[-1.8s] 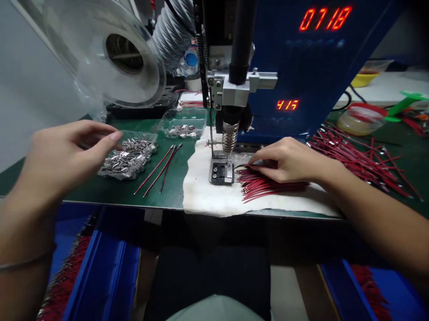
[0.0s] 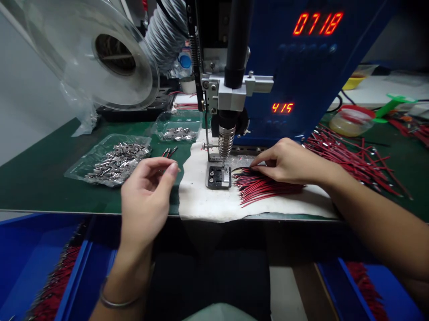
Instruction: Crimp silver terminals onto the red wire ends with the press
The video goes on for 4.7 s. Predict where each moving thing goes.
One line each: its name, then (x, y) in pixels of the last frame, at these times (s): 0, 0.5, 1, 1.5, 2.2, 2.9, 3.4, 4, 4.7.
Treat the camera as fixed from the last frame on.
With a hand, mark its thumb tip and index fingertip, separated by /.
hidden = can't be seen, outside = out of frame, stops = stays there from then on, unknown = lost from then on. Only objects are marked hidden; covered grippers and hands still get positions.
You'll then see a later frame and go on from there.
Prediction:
left hand: (177, 166)/(174, 163) (203, 166)/(204, 162) (207, 163)/(209, 160) (210, 167)/(211, 164) stops
right hand: (260, 167)/(250, 169) (255, 169)/(248, 173) (255, 169)/(248, 173) (255, 168)/(250, 173) (256, 171)/(251, 175) (255, 170)/(250, 174) (254, 170)/(248, 175) (251, 170)/(246, 173) (247, 171)/(243, 172)

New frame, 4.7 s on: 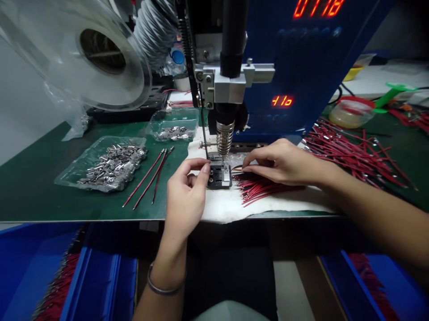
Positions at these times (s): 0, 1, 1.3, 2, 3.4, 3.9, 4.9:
red wire: (240, 168) (239, 167) (239, 167) (238, 168) (235, 165) (231, 166) (230, 166)
left hand: (211, 166)/(209, 164) (212, 167)/(211, 165) (209, 166)/(209, 164) (213, 160)/(210, 159) (220, 163)/(219, 164) stops
right hand: (248, 169)/(244, 170) (251, 168)/(245, 170) (250, 167)/(246, 168) (248, 171)/(239, 173) (242, 166)/(243, 166) (243, 166)/(233, 168) (234, 167)/(234, 168)

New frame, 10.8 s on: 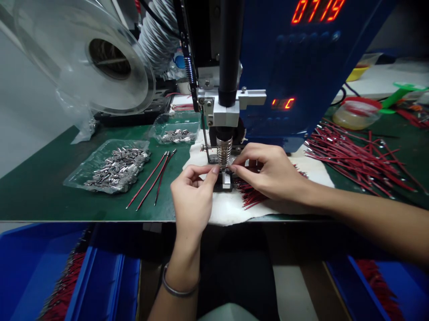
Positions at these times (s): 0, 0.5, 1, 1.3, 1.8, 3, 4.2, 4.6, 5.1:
red wire: (230, 168) (230, 167) (237, 167) (236, 168) (237, 168) (240, 171) (233, 169) stops
right hand: (234, 168)/(234, 171) (234, 168)/(234, 171) (240, 170)/(233, 169) (238, 171)/(234, 168) (239, 172)/(234, 172) (248, 173)/(238, 174) (235, 171)/(229, 172) stops

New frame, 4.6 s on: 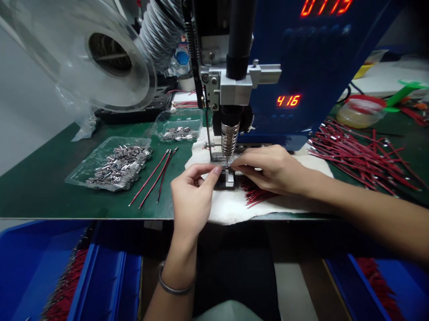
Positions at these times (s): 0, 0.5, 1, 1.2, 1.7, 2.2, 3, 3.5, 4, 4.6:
silver terminal: (224, 168) (224, 168) (225, 167) (225, 167) (225, 168) (224, 168) (224, 168) (227, 171) (234, 200) hidden
red wire: (236, 167) (238, 166) (238, 165) (237, 165) (237, 167) (237, 166) (237, 166) (238, 169) (244, 195) (166, 160)
left hand: (222, 168)/(218, 169) (222, 168)/(219, 169) (222, 168)/(219, 169) (222, 168)/(219, 170) (222, 167)/(219, 170) (221, 168)/(219, 170) (221, 168)/(219, 171) (209, 176)/(215, 181) (258, 193)/(270, 202) (172, 166)/(162, 178)
right hand: (240, 169)/(234, 170) (238, 168)/(235, 168) (239, 168)/(235, 168) (239, 168)/(235, 169) (239, 169)/(234, 169) (240, 169)/(235, 168) (242, 169)/(238, 169) (248, 176)/(239, 176) (254, 204)/(250, 200) (257, 164)/(257, 166)

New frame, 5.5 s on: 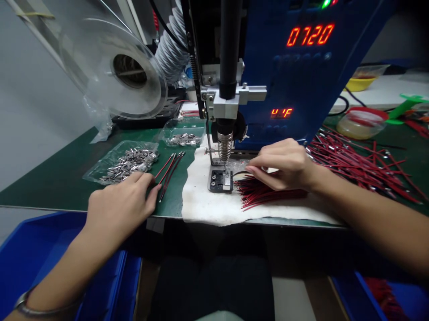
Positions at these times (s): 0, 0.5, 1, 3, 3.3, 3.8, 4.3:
red lead with silver terminal: (165, 172) (168, 169) (168, 169) (159, 180) stops
red and black lead with silver terminal: (168, 179) (171, 171) (170, 172) (163, 181) stops
left hand: (157, 184)/(149, 187) (167, 179)/(155, 182) (165, 179)/(154, 181) unknown
right hand: (250, 172)/(251, 174) (256, 174)/(253, 175) (255, 175)/(252, 179) (253, 153)/(249, 151) (251, 154)/(245, 154) (249, 156)/(243, 155) (246, 166)/(242, 166)

